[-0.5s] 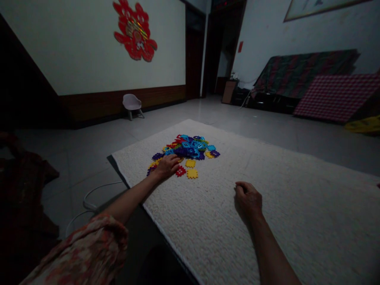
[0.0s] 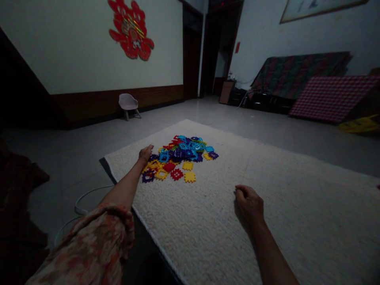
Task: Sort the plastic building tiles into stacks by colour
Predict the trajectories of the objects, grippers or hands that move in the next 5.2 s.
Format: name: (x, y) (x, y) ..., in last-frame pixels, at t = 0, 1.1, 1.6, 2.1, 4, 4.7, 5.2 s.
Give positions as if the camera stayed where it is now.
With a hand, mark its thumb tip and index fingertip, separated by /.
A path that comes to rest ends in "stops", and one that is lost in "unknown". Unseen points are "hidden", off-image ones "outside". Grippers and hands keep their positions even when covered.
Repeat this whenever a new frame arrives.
pile of colourful plastic tiles: (179, 156) (207, 167) (211, 177) (211, 180) (214, 179) (230, 181) (231, 183)
left hand: (154, 144)/(157, 149) (212, 153)/(215, 159) (183, 134)/(182, 134) (196, 142)/(194, 141) (217, 141)/(213, 139) (232, 146)/(230, 147) (245, 146)/(243, 149)
right hand: (238, 191)/(235, 188) (256, 188)/(255, 185) (254, 187)/(253, 185) (255, 186)/(255, 185) (274, 185)/(275, 182) (271, 181)/(273, 177) (272, 182)/(276, 177)

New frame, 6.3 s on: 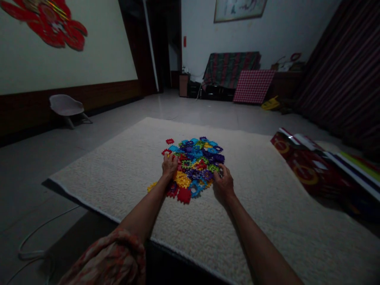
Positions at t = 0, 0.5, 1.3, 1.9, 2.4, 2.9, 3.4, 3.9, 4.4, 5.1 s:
pile of colourful plastic tiles: (194, 166) (200, 168) (201, 168) (198, 167) (196, 168) (199, 167) (202, 156) (203, 156) (204, 161) (210, 161)
solid red tile: hidden hidden hidden hidden hidden hidden hidden hidden (223, 158) (227, 164)
left hand: (176, 157)/(175, 154) (191, 159)/(193, 156) (192, 161)/(191, 155) (178, 168)/(178, 165) (169, 197)/(171, 185) (189, 201)/(189, 178) (200, 179)/(200, 172) (202, 150)/(202, 145) (180, 142)/(178, 142) (198, 140)/(197, 141)
right hand: (216, 171)/(217, 164) (216, 175)/(215, 171) (218, 173)/(216, 171) (212, 174)/(212, 172) (207, 181)/(210, 173) (197, 207)/(202, 182) (207, 183)/(204, 180) (215, 153)/(212, 149) (223, 160)/(224, 154) (228, 155)/(231, 148)

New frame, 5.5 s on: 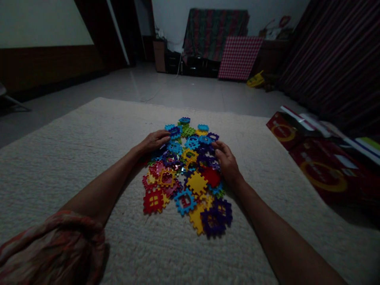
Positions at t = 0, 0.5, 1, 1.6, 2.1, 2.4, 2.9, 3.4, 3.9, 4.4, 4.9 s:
yellow open-frame tile: (190, 156) (190, 156) (190, 157) (189, 156) (188, 159) (188, 158) (233, 148) (234, 149) (251, 141) stops
solid yellow tile: (197, 183) (199, 189) stops
solid red tile: (210, 177) (212, 183) (215, 184) stops
left hand: (171, 139)/(173, 137) (175, 141)/(177, 140) (189, 146)/(193, 143) (184, 140)/(188, 140) (185, 142)/(189, 142) (185, 142)/(189, 143) (185, 142)/(189, 143) (186, 139)/(187, 140) (183, 135)/(184, 135) (165, 124)/(167, 124) (167, 133)/(169, 129)
right hand: (216, 150)/(215, 142) (213, 154)/(209, 148) (214, 155)/(209, 153) (188, 162)/(185, 156) (189, 163)/(184, 159) (193, 155)/(188, 154) (235, 143)/(232, 139) (231, 152)/(231, 144) (249, 145)/(246, 140) (247, 143)/(248, 142) (248, 143)/(250, 142)

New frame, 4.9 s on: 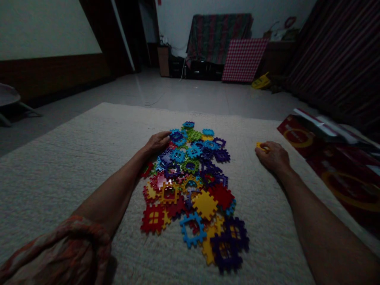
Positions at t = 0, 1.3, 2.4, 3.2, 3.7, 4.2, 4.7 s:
yellow open-frame tile: (262, 146) (262, 149) (267, 149) (272, 149) stops
solid yellow tile: (205, 204) (205, 204) (205, 204) (205, 204) (212, 207) (239, 151) (264, 141)
solid red tile: (221, 196) (221, 196) (221, 196) (221, 196) (231, 181) (240, 167) (257, 156)
left hand: (169, 139)/(171, 134) (166, 155)/(171, 150) (166, 159)/(170, 155) (173, 148)/(177, 146) stops
right hand: (256, 149)/(258, 148) (249, 158)/(254, 148) (268, 154)/(261, 152) (227, 165)/(223, 162) (221, 215)/(204, 206) (242, 161)/(237, 145) (269, 146)/(264, 138)

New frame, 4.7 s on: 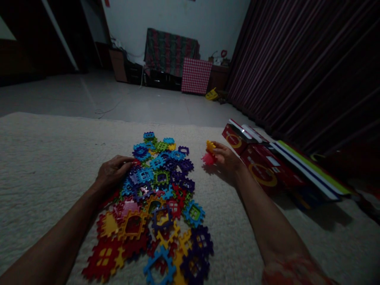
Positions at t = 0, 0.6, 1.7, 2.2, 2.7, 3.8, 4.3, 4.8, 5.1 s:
solid yellow tile: (211, 146) (222, 144) (217, 149) (215, 148) (218, 150) stops
solid red tile: (208, 159) (209, 170) (209, 170) (209, 170) (209, 170) (209, 170) (206, 161) (201, 159) (203, 152)
right hand: (214, 151)/(211, 144) (218, 147)/(220, 140) (215, 152)/(214, 148) (212, 151)/(215, 151) (217, 151)/(218, 148) (213, 155)/(213, 151) (207, 166)/(206, 165) (205, 163)/(200, 161) (206, 157)/(201, 151)

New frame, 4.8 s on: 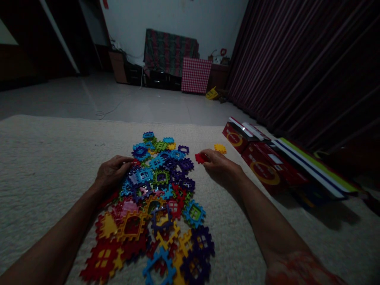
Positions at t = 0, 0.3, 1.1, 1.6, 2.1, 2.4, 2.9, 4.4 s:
solid red tile: (201, 158) (204, 151) stops
yellow tile with rounded opening: (154, 207) (154, 207) (154, 207) (154, 207) (154, 207) (154, 207) (154, 204) (221, 150)
right hand: (206, 162)/(200, 160) (206, 156)/(201, 150) (200, 161)/(194, 156) (171, 187)/(164, 180) (168, 188)/(160, 182) (166, 194)/(158, 190) (156, 202)/(153, 199) (216, 153)/(221, 147)

